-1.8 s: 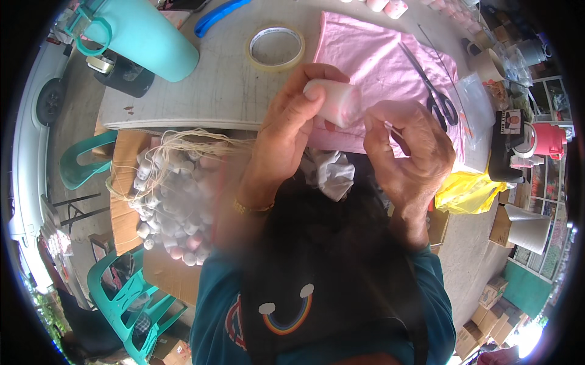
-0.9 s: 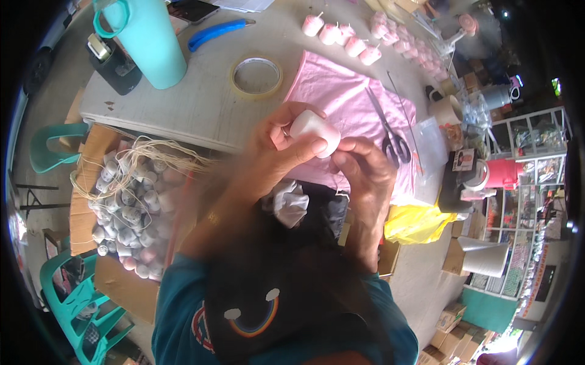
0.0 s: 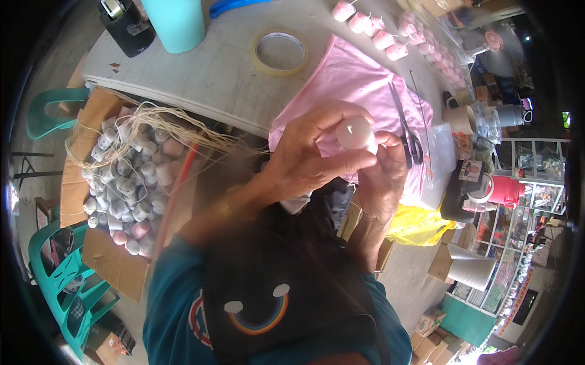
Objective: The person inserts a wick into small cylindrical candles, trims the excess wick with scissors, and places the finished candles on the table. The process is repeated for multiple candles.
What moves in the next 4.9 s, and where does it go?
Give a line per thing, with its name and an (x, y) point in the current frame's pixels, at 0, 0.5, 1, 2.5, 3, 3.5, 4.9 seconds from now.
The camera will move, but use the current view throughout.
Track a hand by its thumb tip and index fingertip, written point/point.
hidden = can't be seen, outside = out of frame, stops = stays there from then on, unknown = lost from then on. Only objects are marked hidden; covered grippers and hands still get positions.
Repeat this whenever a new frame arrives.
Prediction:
small pink and white candle: (356, 136) (340, 148) (324, 160) hidden hidden hidden hidden
white wick string: (350, 130) (346, 161) (340, 190) hidden (340, 183) (329, 186) (331, 186)
left hand: (365, 158)/(367, 121) (354, 168)/(367, 105) (342, 133)/(350, 141) (340, 131)/(338, 127) (341, 138)/(347, 129) (342, 129)/(340, 130) (343, 129)/(344, 126)
right hand: (361, 153)/(375, 132) (345, 147)/(353, 132) (367, 134)/(372, 138) (346, 136)/(352, 127) (353, 131)/(352, 127) (351, 133)/(357, 125) (354, 131)/(358, 124)

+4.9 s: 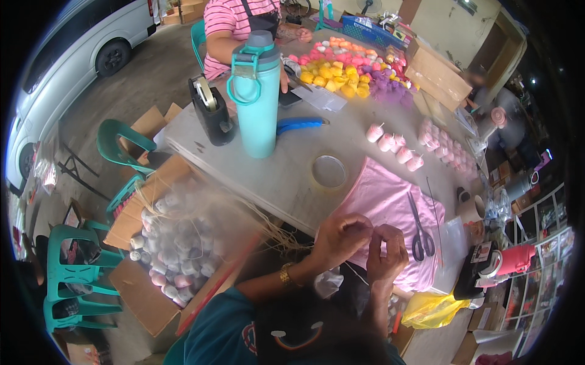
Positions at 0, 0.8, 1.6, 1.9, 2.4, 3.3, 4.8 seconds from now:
white wick string: (356, 273) (369, 235) (363, 266) (369, 272) stops
left hand: (368, 232)/(369, 230) (361, 229)/(362, 227) (369, 232)/(369, 230) (368, 236)/(369, 233) (365, 227)/(362, 223) (374, 245)/(382, 236) (375, 236)/(376, 232)
right hand: (376, 233)/(378, 228) (374, 247)/(377, 240) (383, 244)/(382, 240) (383, 247)/(390, 244) (372, 240)/(379, 234) (380, 247)/(383, 245) (376, 240)/(384, 233)

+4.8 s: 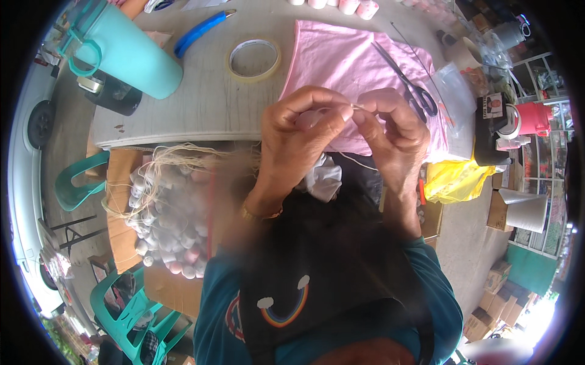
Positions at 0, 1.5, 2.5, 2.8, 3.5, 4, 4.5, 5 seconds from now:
small pink and white candle: (313, 120) (309, 114) hidden hidden hidden hidden (328, 103) (301, 87)
white wick string: (356, 162) (348, 157) (353, 158) (350, 165) (353, 162) (353, 162) (318, 90) (358, 133)
left hand: (345, 112)/(344, 107) (336, 105)/(337, 95) (335, 112)/(344, 101) (332, 120)/(357, 104) (336, 113)/(335, 107) (322, 111)/(328, 101) (359, 113)/(319, 47) (347, 86)/(327, 66)
right hand: (350, 116)/(357, 103) (350, 99)/(352, 93) (354, 107)/(357, 97) (367, 110)/(371, 99) (361, 117)/(372, 95) (362, 108)/(372, 93) (332, 136)/(322, 123) (416, 108)/(402, 101)

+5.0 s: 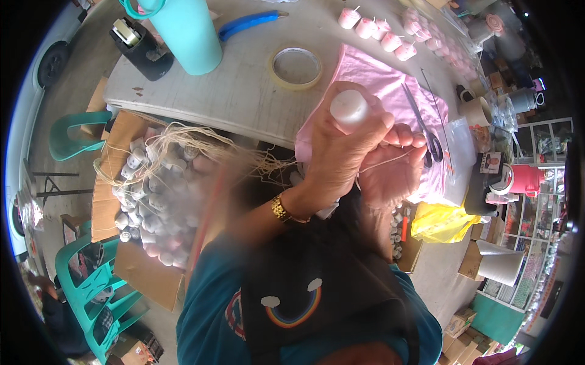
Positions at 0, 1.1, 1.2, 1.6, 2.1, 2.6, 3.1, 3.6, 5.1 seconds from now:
small pink and white candle: (349, 109) (377, 143) (377, 146) (318, 92) (345, 93) (343, 94) (340, 93) (345, 94) (361, 105)
white wick string: (382, 162) (360, 198) (362, 200) (371, 128) (385, 133) (384, 137) (381, 140) (383, 140) (400, 150)
long thin metal rod: (440, 117) (440, 117) (440, 117) (440, 117) (436, 115) (481, 128) (402, 189) (399, 194) (388, 195)
left hand: (389, 121)/(377, 98) (404, 141)/(390, 130) (405, 145)/(392, 129) (317, 73)/(322, 68) (338, 67)/(352, 75) (331, 65)/(351, 80) (322, 62)/(344, 79) (329, 63)/(349, 79) (353, 80)/(362, 85)
right hand: (432, 153)/(424, 144) (403, 142)/(394, 125) (413, 146)/(401, 132) (447, 141)/(444, 140) (444, 121)/(443, 120) (474, 133)/(477, 136) (405, 201)/(414, 197) (396, 202)/(405, 197) (377, 190)/(380, 192)

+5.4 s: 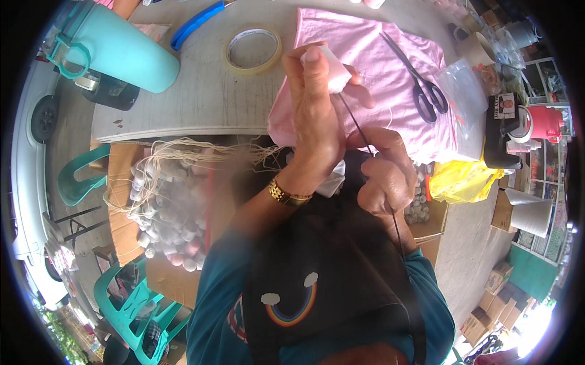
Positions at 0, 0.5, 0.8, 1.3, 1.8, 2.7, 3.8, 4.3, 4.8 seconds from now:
small pink and white candle: (331, 71) (351, 88) (360, 91) (321, 68) (290, 49) (342, 85) hidden (372, 108) (364, 89)
white wick string: (389, 113) hidden hidden hidden hidden (374, 158) hidden hidden (378, 158)
long thin metal rod: (379, 167) (384, 185) (387, 186) (353, 145) (335, 133) (434, 52) stops
black-handled scissors: (419, 78) (419, 78) (419, 78) (419, 78) (419, 78) (411, 74) (458, 122) (469, 160) (466, 138)
left hand: (310, 45)/(328, 48) (336, 63)/(351, 63) (347, 71)/(358, 66) (296, 51)/(321, 54) (258, 36)/(280, 34) (367, 104)/(352, 70) unknown
right hand: (357, 162)/(364, 166) (355, 164)/(366, 170) (356, 157)/(369, 165) (339, 143)/(343, 145) (330, 156)/(335, 151) (411, 78)/(416, 67) (478, 115)/(453, 99) (495, 157)/(458, 118) (482, 123)/(459, 116)

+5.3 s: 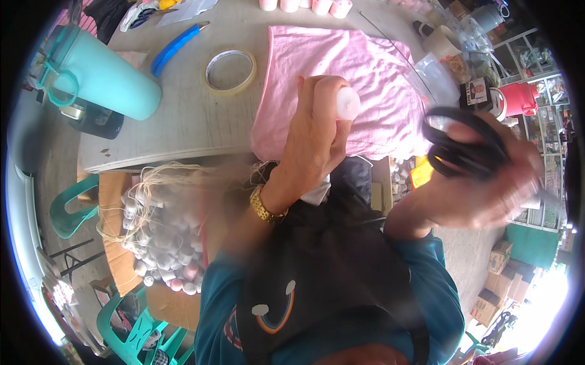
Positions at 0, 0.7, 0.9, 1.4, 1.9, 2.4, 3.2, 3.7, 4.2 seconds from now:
small pink and white candle: (346, 103) (350, 108) (350, 113) (329, 142) (316, 97) (335, 108) (305, 105) (275, 114) (288, 118)
white wick string: (365, 160) (363, 146) (363, 141) (361, 127) (356, 125) (361, 144) (353, 98) (349, 99) (338, 95)
black-handled scissors: (494, 164) (420, 119) (366, 162) (405, 80) (414, 112) (410, 121) (370, 151) (357, 170) (348, 160)
left hand: (344, 111)/(347, 83) (354, 122)/(355, 84) (360, 134)/(355, 89) (308, 138)/(353, 99) (331, 100)/(333, 80) (342, 112)/(334, 94) (296, 83)/(323, 84) (256, 89)/(331, 75) (272, 89)/(342, 85)
right hand: (504, 140)/(462, 107) (426, 108)/(399, 117) (371, 137)/(357, 156) (408, 62)/(393, 72) (420, 102)/(406, 89) (410, 106)/(400, 90) (384, 175)/(351, 133) (357, 216)/(344, 172) (343, 204)/(334, 162)

